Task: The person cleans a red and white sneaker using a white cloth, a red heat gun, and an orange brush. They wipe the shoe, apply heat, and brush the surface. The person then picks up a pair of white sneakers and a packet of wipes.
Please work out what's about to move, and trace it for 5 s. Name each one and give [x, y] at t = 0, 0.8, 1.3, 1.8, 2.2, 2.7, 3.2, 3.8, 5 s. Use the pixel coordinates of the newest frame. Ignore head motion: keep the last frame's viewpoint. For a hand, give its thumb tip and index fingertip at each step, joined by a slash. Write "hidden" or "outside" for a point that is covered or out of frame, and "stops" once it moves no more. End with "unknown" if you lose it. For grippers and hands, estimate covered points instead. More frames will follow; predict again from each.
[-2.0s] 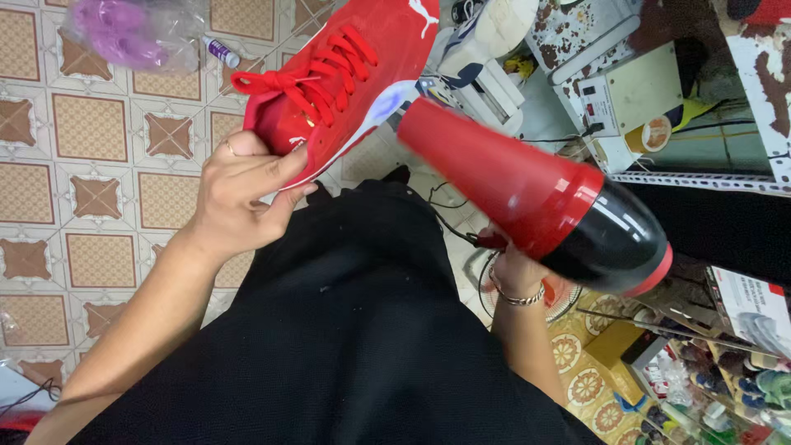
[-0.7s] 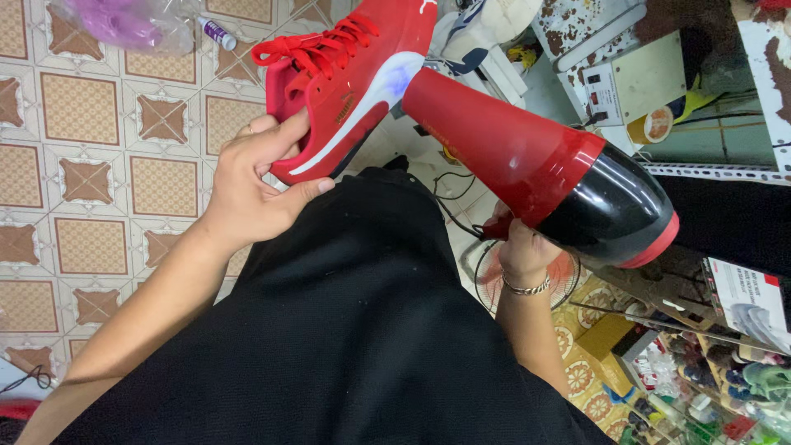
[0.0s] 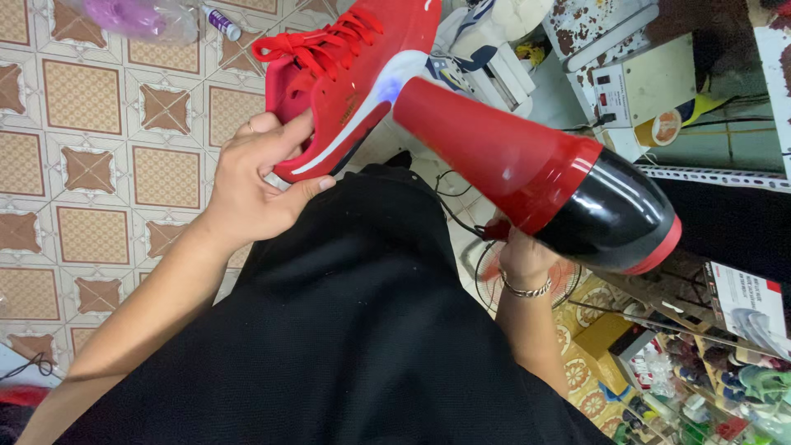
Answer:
red and white sneaker: [352, 82] [321, 80] [314, 101] [250, 83] [277, 102] [279, 55] [332, 42] [351, 38] [402, 41]
red and black heat gun: [544, 179] [550, 175] [538, 155] [533, 76] outside outside outside stops
left hand: [326, 182]/[319, 116] [281, 133]/[313, 116] [265, 149]/[303, 130] [270, 142]/[245, 93] [252, 133]/[262, 106] [327, 130]/[281, 61] [380, 133]/[349, 96] [380, 142]/[366, 106] [406, 143]/[406, 113]
right hand: [527, 206]/[534, 187] [524, 198]/[540, 183] [516, 203]/[528, 187] [490, 131]/[520, 109] [552, 34]/[576, 14] [555, 26]/outside outside outside outside

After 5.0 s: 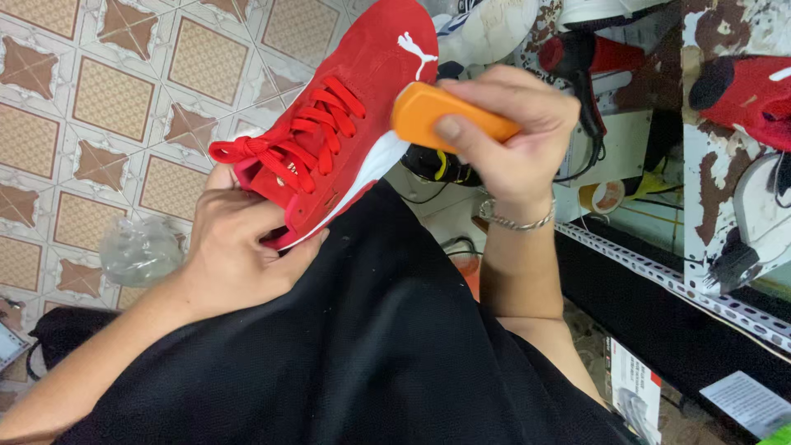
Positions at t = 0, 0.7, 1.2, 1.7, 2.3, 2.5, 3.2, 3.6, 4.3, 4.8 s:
red and white sneaker: [334, 130] [337, 140] [361, 151] [350, 172] [347, 161] [353, 161] [354, 165] [354, 168] [338, 163] [357, 166]
orange brush: [451, 120] [468, 115] [489, 66] [474, 81] [451, 103] [462, 109] [459, 113] [457, 112] [429, 131] [448, 129]
left hand: [315, 236]/[319, 209] [318, 241]/[322, 217] [333, 265]/[330, 228] [267, 286]/[335, 200] [318, 191]/[360, 150] [328, 194]/[366, 147] [329, 203]/[362, 143] [331, 207]/[361, 144] [337, 224]/[371, 165] [341, 239]/[374, 193]
right hand: [451, 117]/[458, 84] [455, 118]/[459, 93] [510, 72]/[520, 14] [445, 88]/[409, 55] [422, 127]/[425, 84] [421, 137]/[431, 86] [420, 142]/[426, 91] [422, 146]/[426, 93] [416, 158]/[436, 103] [472, 90]/[459, 101]

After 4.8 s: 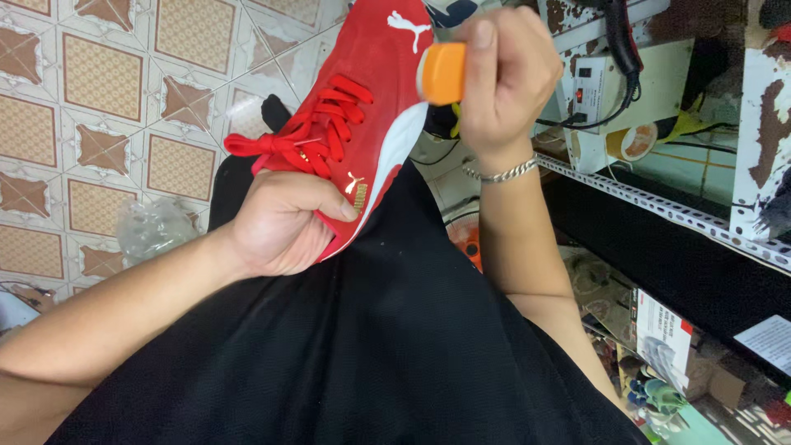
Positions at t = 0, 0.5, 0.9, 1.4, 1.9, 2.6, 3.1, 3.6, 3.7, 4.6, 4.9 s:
red and white sneaker: [353, 126] [359, 131] [357, 137] [363, 142] [361, 141] [360, 154] [366, 146] [382, 148] [392, 150] [381, 181] [378, 183]
orange brush: [455, 73] [443, 91] [477, 68] [470, 91] [455, 109] [473, 102] [510, 69] [502, 195] [549, 136] [503, 137] [490, 147]
left hand: [342, 208]/[376, 155] [346, 212]/[375, 169] [340, 219]/[378, 173] [342, 220]/[377, 180] [338, 223]/[379, 176] [323, 223]/[379, 159] [323, 227]/[376, 179] [341, 249]/[385, 193] [350, 245]/[387, 197] [360, 216]/[388, 181] [357, 219]/[385, 187]
right hand: [481, 20]/[466, 38] [476, 27]/[482, 56] [498, 12]/[501, 50] [500, 29]/[496, 60] [496, 49]/[486, 73] [502, 54]/[498, 82] [546, 40]/[540, 50] [554, 171]/[502, 151] [602, 117]/[553, 108] [535, 82]/[538, 103] [520, 88]/[538, 110]

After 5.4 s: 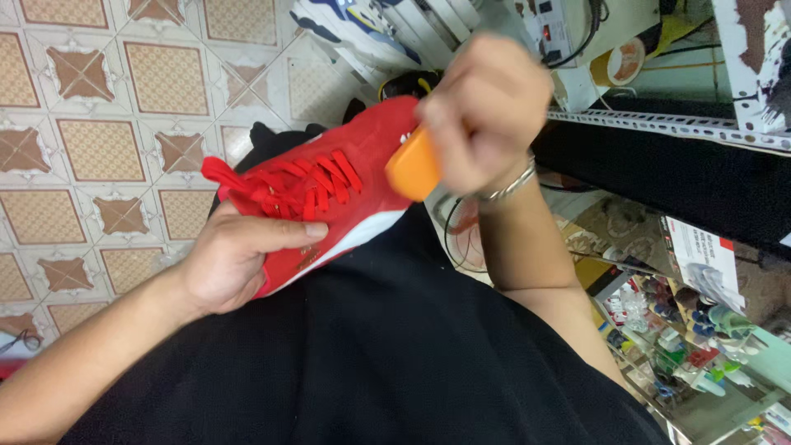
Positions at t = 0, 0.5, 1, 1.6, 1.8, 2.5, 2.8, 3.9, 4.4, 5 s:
red and white sneaker: [329, 194] [325, 198] [308, 142] [273, 112] [262, 139] [248, 176] [252, 177] [266, 174] [281, 168] [300, 163]
orange brush: [423, 161] [449, 114] [487, 38] [412, 58] [416, 52] [412, 41] [419, 49] [409, 73] [405, 96] [403, 105]
left hand: [310, 227]/[337, 181] [297, 230]/[331, 182] [300, 221]/[311, 150] [244, 208]/[272, 127] [298, 243]/[311, 155] [350, 257]/[328, 173] [346, 265]/[329, 188] [307, 278]/[319, 244] [271, 261]/[288, 234] [244, 242]/[295, 176]
right hand: [433, 94]/[456, 109] [458, 58]/[466, 81] [567, 7]/[459, 16] [396, 70]/[414, 33] [457, 14]/[452, 34] outside/[446, 23] outside/[449, 24] [420, 22]/[444, 41] [433, 29]/[447, 51] [432, 46]/[450, 71]

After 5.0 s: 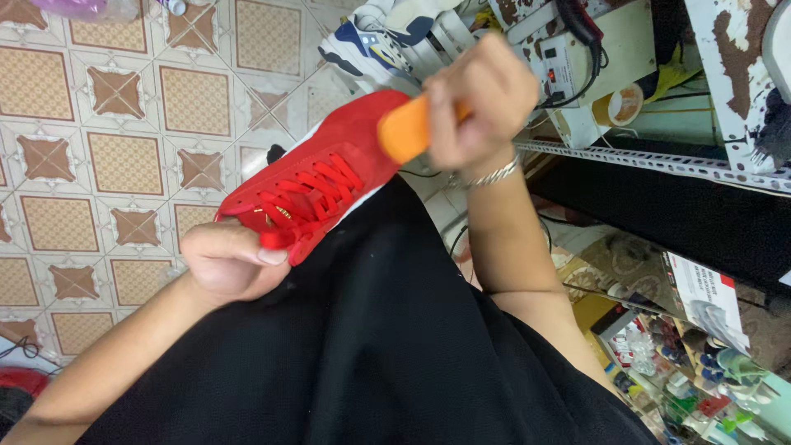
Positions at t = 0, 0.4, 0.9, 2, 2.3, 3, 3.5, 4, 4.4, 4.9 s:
red and white sneaker: [321, 176] [306, 161] [311, 164] [310, 167] [313, 148] [310, 159] [309, 147] [312, 128] [302, 123] [299, 121]
orange brush: [418, 126] [455, 91] [388, 108] [382, 131] [393, 125] [389, 125] [389, 126] [329, 208] [359, 173] [343, 170]
left hand: [267, 247]/[317, 187] [239, 214]/[306, 146] [250, 228]/[314, 153] [269, 228]/[326, 171] [276, 219]/[321, 176] [281, 220]/[334, 185] [369, 254]/[352, 233] [376, 216]/[376, 199] [379, 200]/[366, 174] [385, 204]/[367, 174]
right hand: [446, 75]/[462, 97] [477, 52]/[490, 81] [421, 55]/[436, 68] [410, 71]/[432, 89] [419, 77]/[436, 100] [415, 75]/[432, 99] [406, 73]/[418, 101] [359, 144]/[368, 161] [368, 125]/[384, 142] [363, 110]/[376, 126]

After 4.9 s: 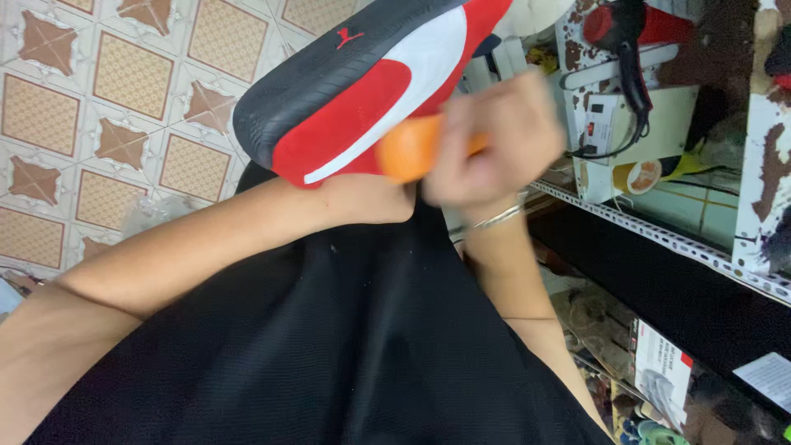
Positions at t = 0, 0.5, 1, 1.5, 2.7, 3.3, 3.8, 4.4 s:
red and white sneaker: [365, 89] [358, 99] [360, 117] [358, 125] [360, 119] [373, 67] [349, 74] [335, 84]
orange brush: [423, 146] [454, 123] [544, 70] [567, 65] [533, 83] [595, 54] [470, 13] outside
left hand: [420, 195]/[412, 162] [408, 218]/[416, 147] [406, 228]/[417, 150] [397, 226]/[406, 171] [390, 245]/[413, 152] [297, 116]/[354, 59] [243, 47]/[344, 54] [230, 87]/[319, 69]
right hand: [466, 94]/[472, 114] [494, 76]/[498, 102] [609, 30]/[600, 78] [607, 17]/[604, 62] [585, 30]/[592, 67] [637, 28]/[626, 49] [519, 7]/[500, 9] outside

